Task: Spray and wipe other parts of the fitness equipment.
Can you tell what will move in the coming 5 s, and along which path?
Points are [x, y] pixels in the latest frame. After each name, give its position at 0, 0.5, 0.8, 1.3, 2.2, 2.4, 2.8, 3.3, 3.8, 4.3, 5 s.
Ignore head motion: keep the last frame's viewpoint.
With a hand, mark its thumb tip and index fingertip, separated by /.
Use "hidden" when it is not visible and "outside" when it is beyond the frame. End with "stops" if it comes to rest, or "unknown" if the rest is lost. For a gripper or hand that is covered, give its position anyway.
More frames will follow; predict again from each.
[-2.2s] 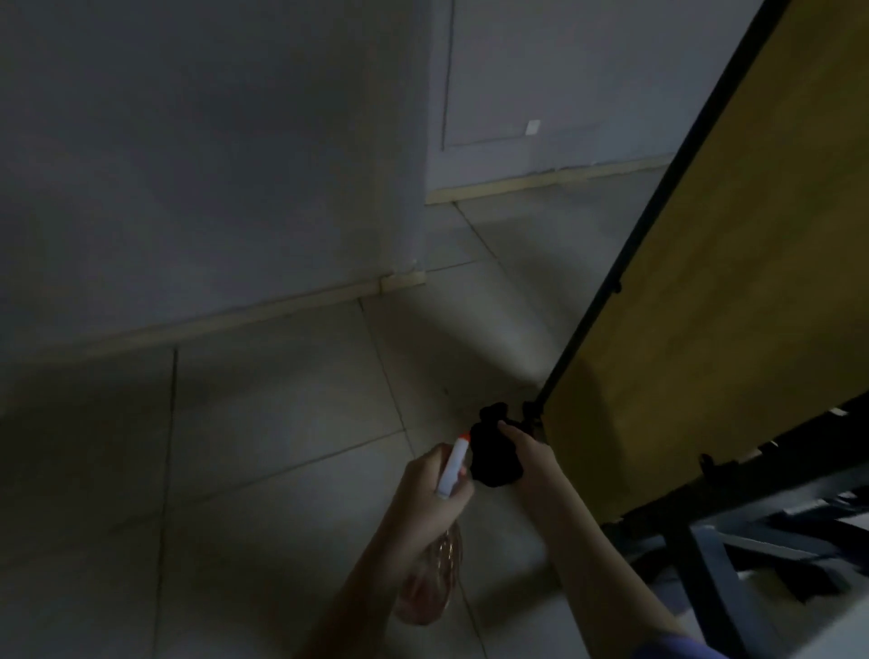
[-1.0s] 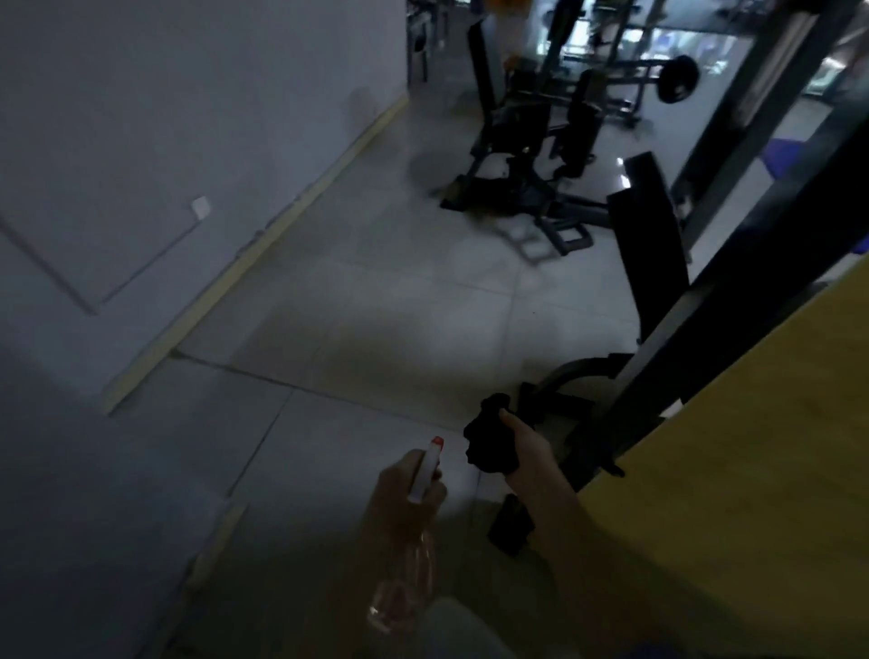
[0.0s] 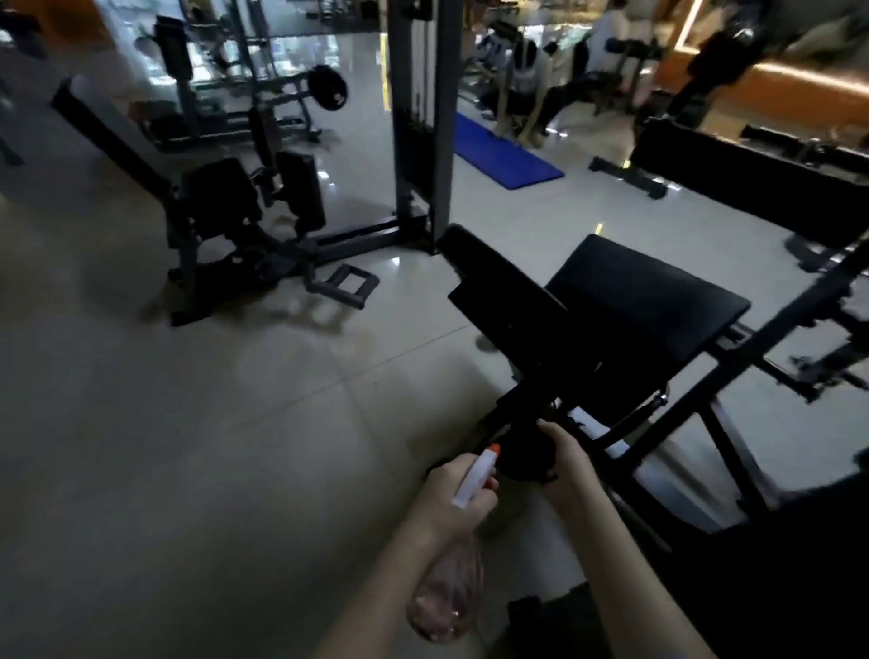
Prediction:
pink spray bottle with white trigger head: [454, 557] [452, 401] [461, 377] [429, 337] [403, 317] [402, 317] [399, 323] [399, 337] [396, 341] [419, 332] [387, 304]
black cleaning cloth: [527, 451] [580, 326] [570, 317] [571, 322] [569, 323] [568, 322] [531, 296] [508, 279] [523, 287] [519, 286] [477, 261]
left hand: [491, 492]/[495, 481] [496, 356]/[490, 360] [513, 319]/[506, 333] [476, 282]/[465, 314] [425, 258]/[428, 281] [423, 255]/[425, 280] [426, 264]/[424, 290] [429, 280]/[427, 304] [424, 284]/[420, 305] [440, 273]/[441, 293] [413, 256]/[411, 274]
right hand: [531, 422]/[524, 428] [570, 305]/[598, 305] [559, 306]/[578, 301] [564, 309]/[583, 306] [566, 309]/[590, 310] [565, 308]/[591, 309] [499, 310]/[537, 277] [477, 305]/[503, 274] [498, 308]/[521, 271] [496, 316]/[508, 273] [458, 286]/[459, 256]

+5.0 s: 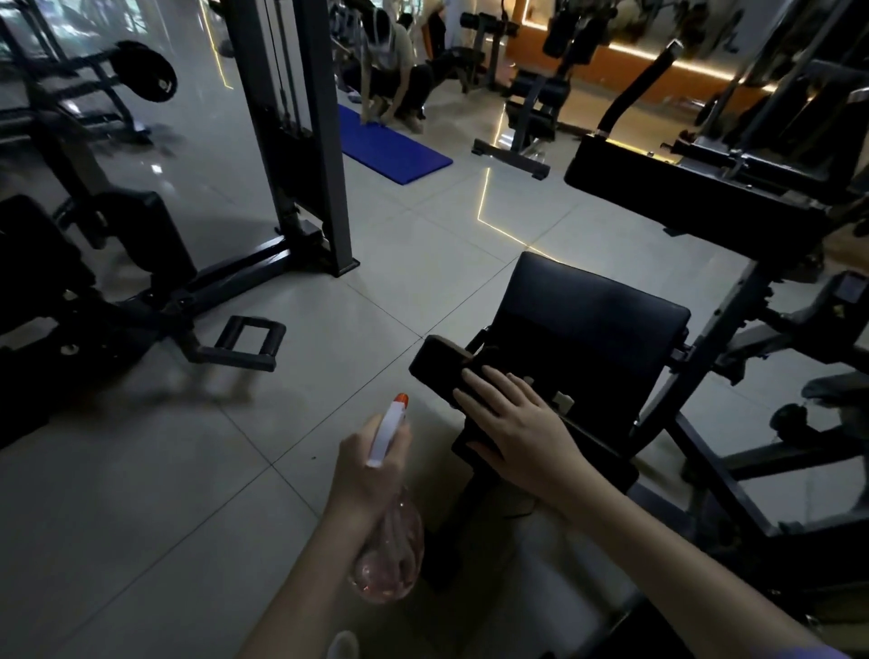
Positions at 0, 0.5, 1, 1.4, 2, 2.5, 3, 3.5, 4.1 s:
pink spray bottle with white trigger head: [386, 514] [382, 534] [371, 544] [399, 537] [444, 565] [454, 587] [512, 631] [610, 633] [606, 611]
black cleaning cloth: [489, 397] [455, 370] [425, 352] [491, 404] [579, 453] [619, 483] [638, 517] [655, 523] [655, 531]
left hand: [403, 420]/[403, 443] [403, 437]/[404, 459] [393, 442]/[399, 457] [424, 440]/[417, 459] [488, 475]/[488, 490] [522, 521]/[514, 528] [584, 570]/[575, 589] [635, 552]/[633, 576] [615, 533]/[617, 559]
right hand: [469, 439]/[460, 391] [444, 419]/[431, 372] [414, 394]/[406, 370] [481, 452]/[463, 417] [558, 491]/[559, 448] [612, 460]/[632, 444] [662, 488]/[651, 482] [680, 496]/[661, 492] [678, 506]/[661, 504]

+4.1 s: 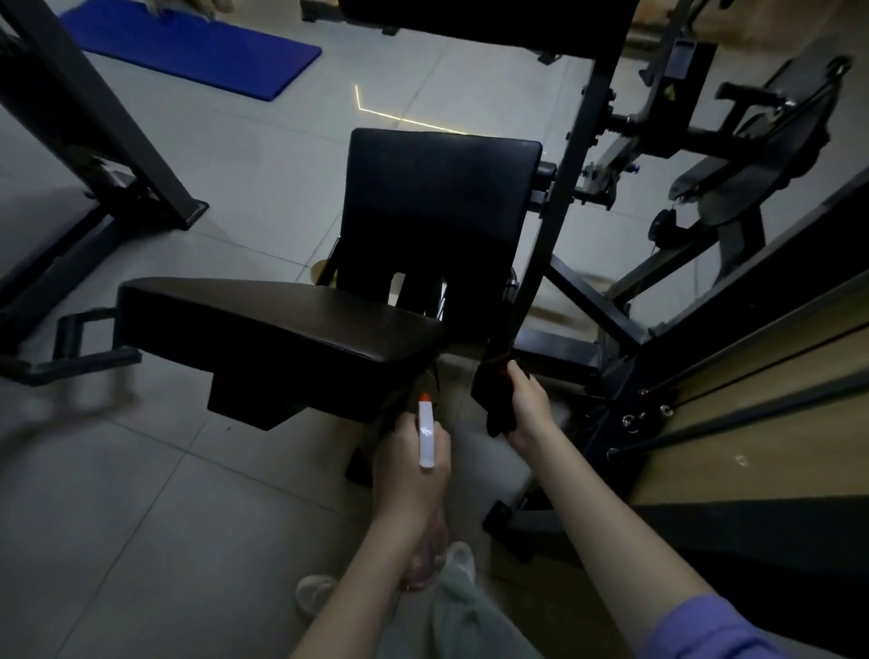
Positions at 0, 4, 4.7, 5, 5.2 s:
pink spray bottle with white trigger head: [424, 503] hidden [447, 424] [441, 420] [442, 415]
black cleaning cloth: [494, 394] [447, 342] [450, 345] [453, 336] [457, 357]
right hand: [508, 363]/[500, 364] [456, 315]/[449, 320] [465, 320]/[462, 319] [455, 318]/[457, 321] [470, 333]/[467, 338]

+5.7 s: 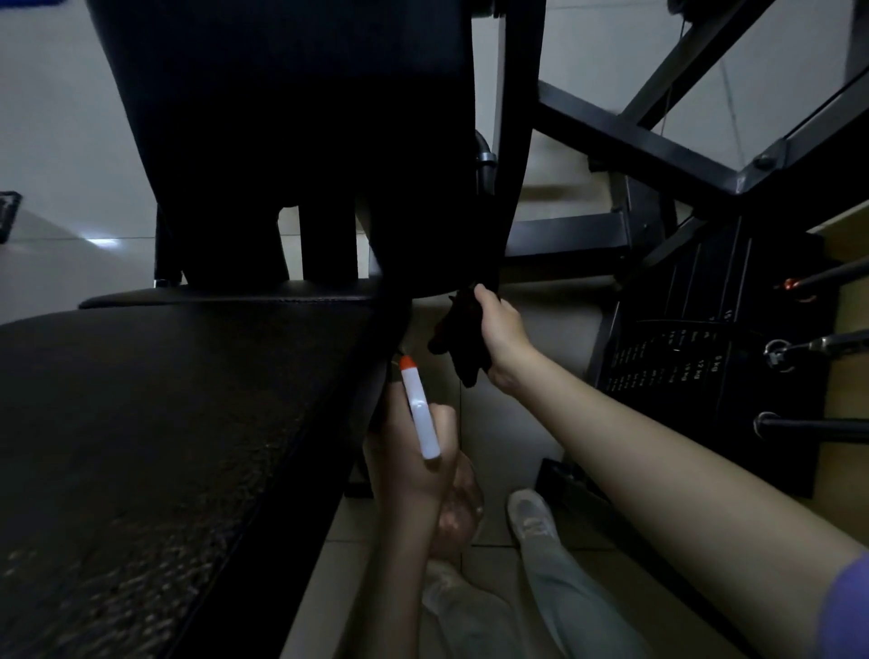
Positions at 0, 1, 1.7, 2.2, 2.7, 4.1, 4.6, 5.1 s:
pink spray bottle with white trigger head: [437, 469] [440, 478] [439, 487] [438, 494] [432, 446] [430, 429] stops
black cleaning cloth: [462, 336] [413, 333] [408, 342] [411, 335] [472, 360] [432, 314] [442, 311] [453, 309]
left hand: [427, 404]/[420, 410] [433, 423]/[427, 416] unknown
right hand: [478, 290]/[469, 297] [418, 283]/[427, 283] [406, 291]/[400, 281] [414, 289]/[425, 289] [477, 319]/[466, 338] [462, 284]/[444, 280] unknown

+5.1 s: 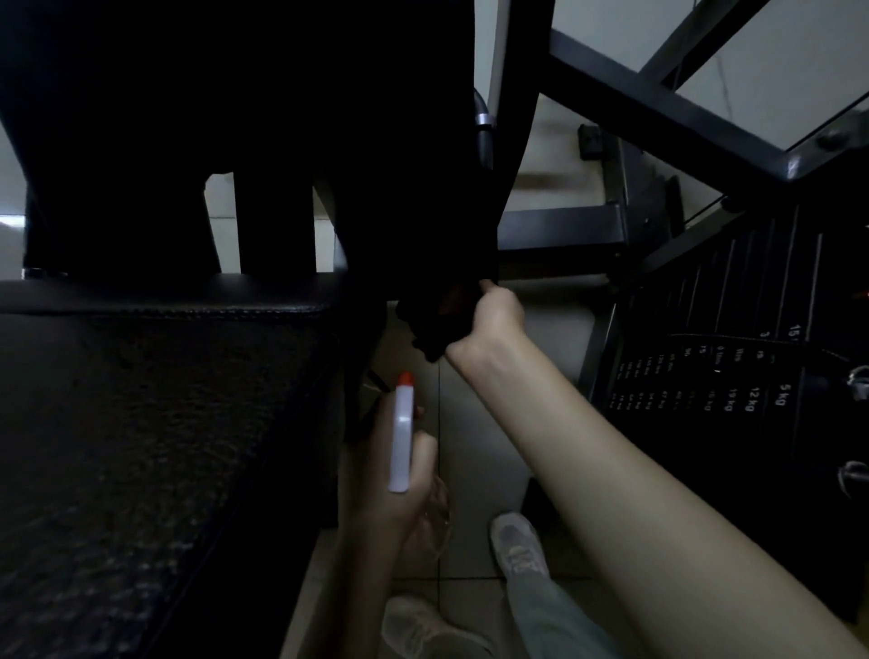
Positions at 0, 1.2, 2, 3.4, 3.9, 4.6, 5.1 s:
pink spray bottle with white trigger head: [413, 481] [481, 410] [474, 391] [477, 442] [471, 453] [456, 471] [466, 504]
black cleaning cloth: [440, 315] [570, 270] [529, 223] [503, 279] [488, 321] [501, 252] [499, 188]
left hand: [416, 429]/[415, 397] [487, 346]/[479, 357] [477, 328]/[473, 330] [488, 381]/[483, 389] [484, 392]/[476, 398] [469, 409]/[467, 407] [484, 444]/[483, 435]
right hand: [471, 278]/[444, 273] [595, 231]/[576, 236] [550, 169]/[541, 172] [503, 226]/[481, 236] [517, 287]/[482, 300] [494, 258]/[509, 233] [500, 179]/[500, 154]

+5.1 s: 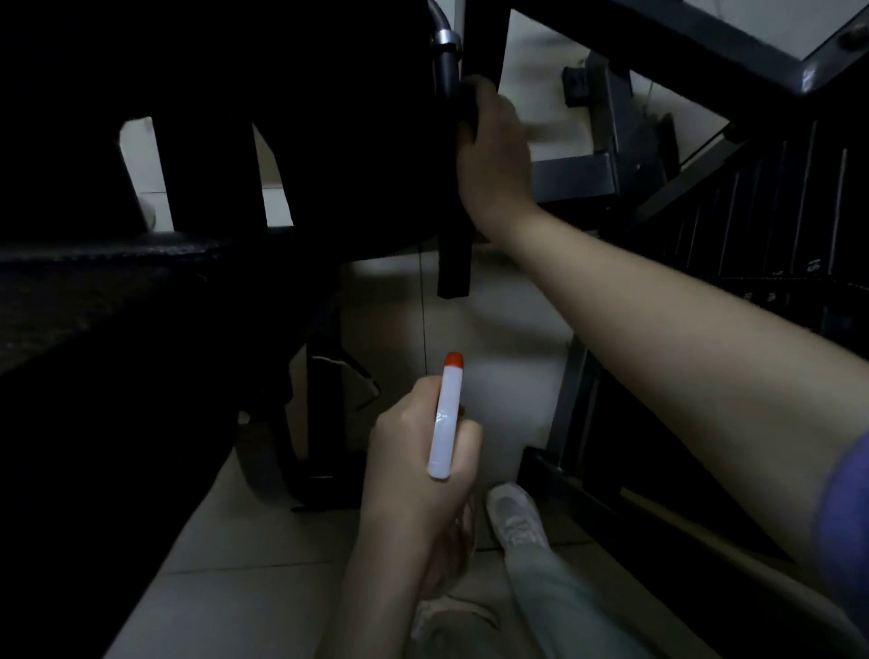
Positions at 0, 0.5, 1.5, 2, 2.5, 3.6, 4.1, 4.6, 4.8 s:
pink spray bottle with white trigger head: [443, 486] [443, 460] [441, 488] [427, 488] [448, 494] outside hidden hidden hidden
black cleaning cloth: [467, 122] [460, 197] [457, 297] [493, 336] [463, 269] [583, 473] outside hidden hidden
left hand: [461, 417]/[461, 407] [460, 392]/[459, 383] [465, 420]/[465, 410] [449, 423]/[452, 413] [470, 425]/[472, 404] outside unknown
right hand: [467, 109]/[466, 80] [453, 212]/[448, 166] [475, 264]/[440, 269] [522, 283]/[487, 292] [450, 317]/[432, 279] [547, 415]/[551, 390] outside unknown

